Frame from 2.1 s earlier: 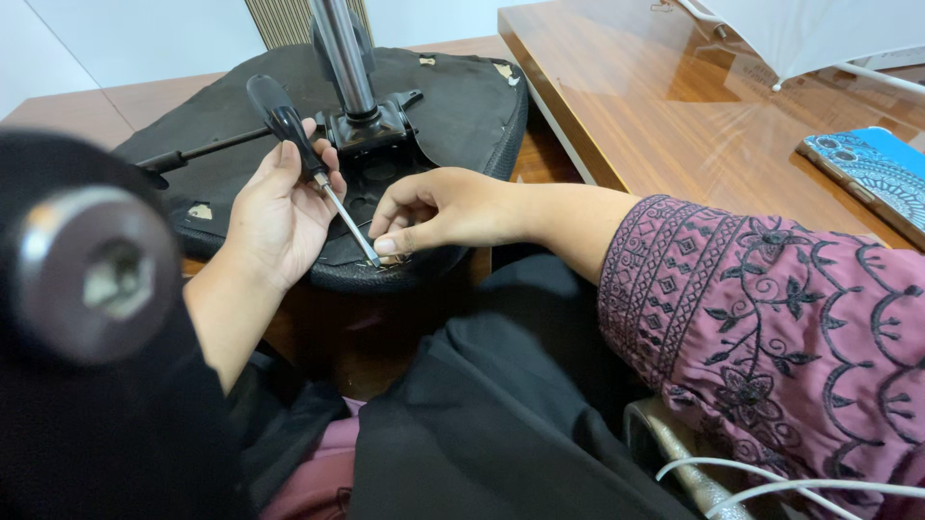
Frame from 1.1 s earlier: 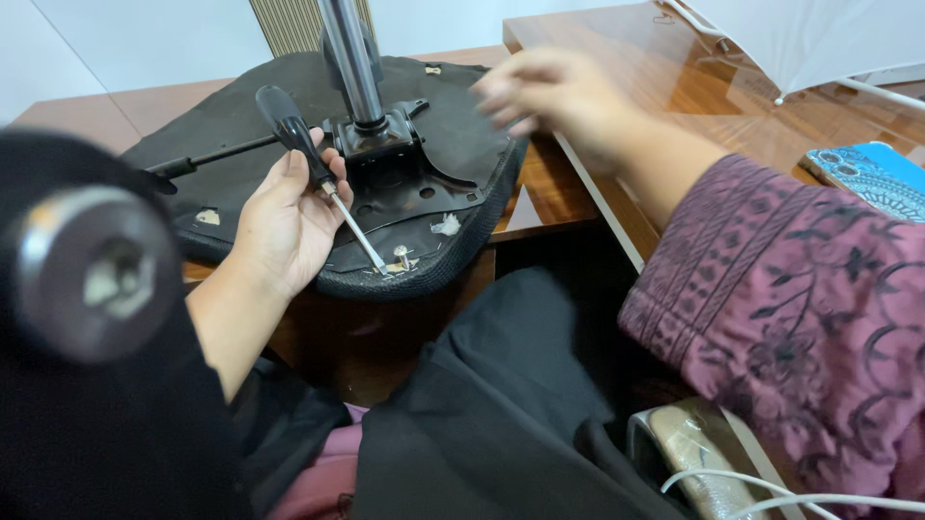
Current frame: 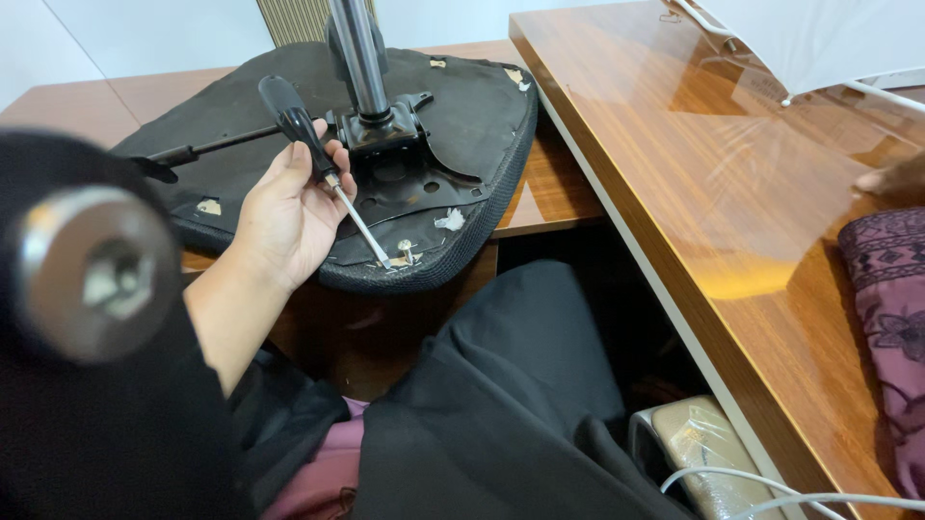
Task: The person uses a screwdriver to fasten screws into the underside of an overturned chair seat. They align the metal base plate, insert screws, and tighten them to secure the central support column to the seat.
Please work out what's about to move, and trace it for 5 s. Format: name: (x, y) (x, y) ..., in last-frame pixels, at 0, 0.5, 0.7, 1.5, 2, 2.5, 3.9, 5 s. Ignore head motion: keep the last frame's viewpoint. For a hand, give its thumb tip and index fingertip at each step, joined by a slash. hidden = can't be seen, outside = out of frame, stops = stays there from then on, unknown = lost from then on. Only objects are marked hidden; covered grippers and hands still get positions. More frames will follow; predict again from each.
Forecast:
black-handled screwdriver: (321, 162) (316, 155) (310, 153) stops
left hand: (298, 142)/(321, 124) (291, 134)/(309, 119) (287, 133)/(299, 121) (284, 134)/(297, 122) (285, 134)/(299, 122) (274, 136)/(298, 137) (278, 137)/(294, 123) (271, 132)/(288, 113)
right hand: (785, 153)/(803, 159) (529, 137)/(563, 128) (409, 236)/(408, 223) (382, 266)/(380, 244) (380, 256)/(393, 249) (415, 228)/(390, 206) (398, 218)/(383, 210) (388, 267)/(385, 238)

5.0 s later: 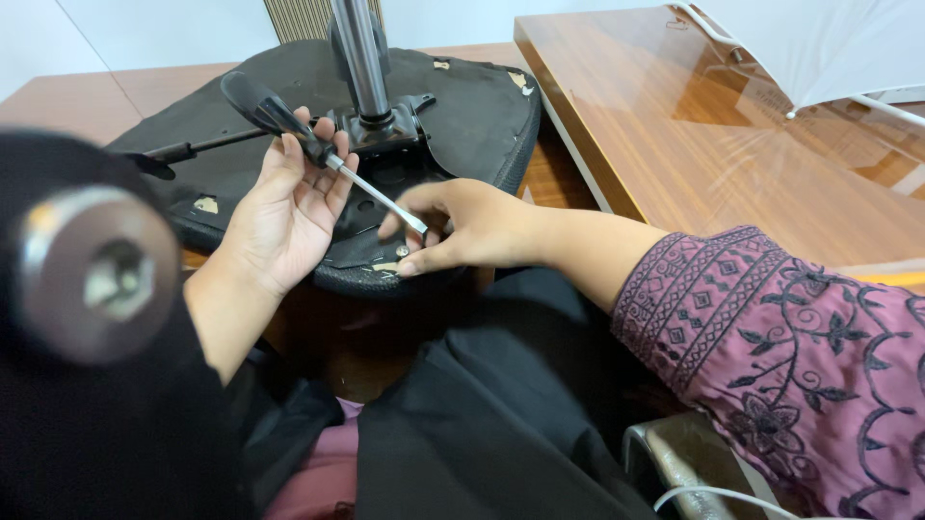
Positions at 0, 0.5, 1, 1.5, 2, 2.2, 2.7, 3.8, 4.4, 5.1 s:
black-handled screwdriver: (321, 153) (320, 154) (319, 154) (342, 121) (381, 113) (388, 118) (392, 114) (409, 118) (349, 124) (307, 144)
left hand: (287, 135)/(303, 116) (285, 134)/(301, 112) (294, 134)/(305, 97) (313, 93)/(339, 52) (372, 93)/(397, 55) (374, 90)/(399, 58) (377, 90)/(401, 68) (399, 98)/(430, 82) (326, 95)/(356, 84) (282, 123)/(307, 125)
right hand: (402, 275)/(398, 246) (409, 260)/(391, 241) (405, 246)/(388, 243) (409, 251)/(399, 249) (408, 247)/(396, 243) (405, 253)/(410, 248) (402, 253)/(402, 247) (410, 258)/(403, 258) (409, 271)/(404, 257) (404, 277)/(396, 258)

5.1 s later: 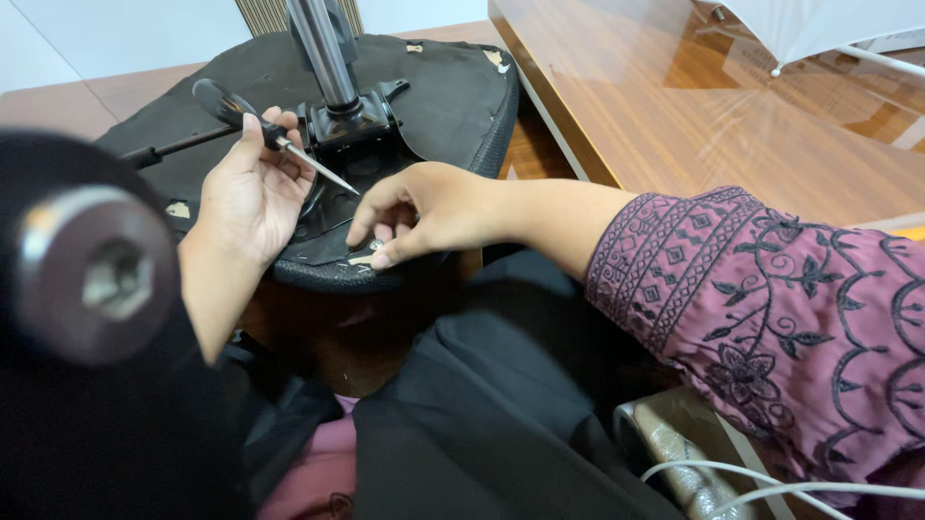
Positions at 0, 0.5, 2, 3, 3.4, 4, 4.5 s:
right hand: (379, 266)/(371, 247) (374, 264)/(368, 247) (366, 268)/(369, 242) (378, 269)/(388, 253) (378, 271)/(386, 255) stops

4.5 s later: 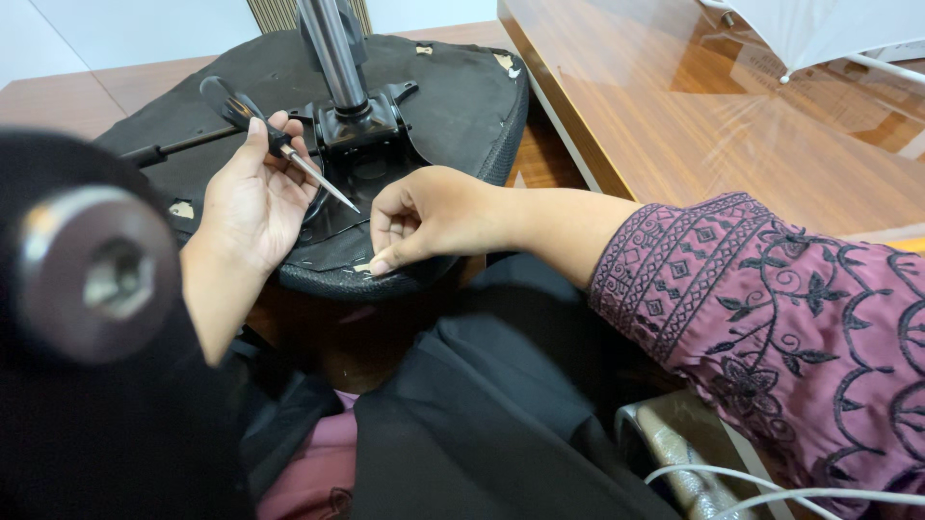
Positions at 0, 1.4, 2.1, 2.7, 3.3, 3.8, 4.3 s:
black-handled screwdriver: (279, 143) (296, 162) (295, 150) (296, 130) (299, 139) stops
left hand: (252, 121)/(281, 119) (274, 138)/(300, 143) (269, 126)/(298, 129) (268, 110)/(292, 95) (272, 117)/(298, 106) stops
right hand: (380, 274)/(391, 261) (444, 176)/(442, 166) (405, 210)/(394, 191) (382, 280)/(383, 249) (385, 266)/(378, 253) (378, 269)/(376, 254) (386, 260)/(374, 250)

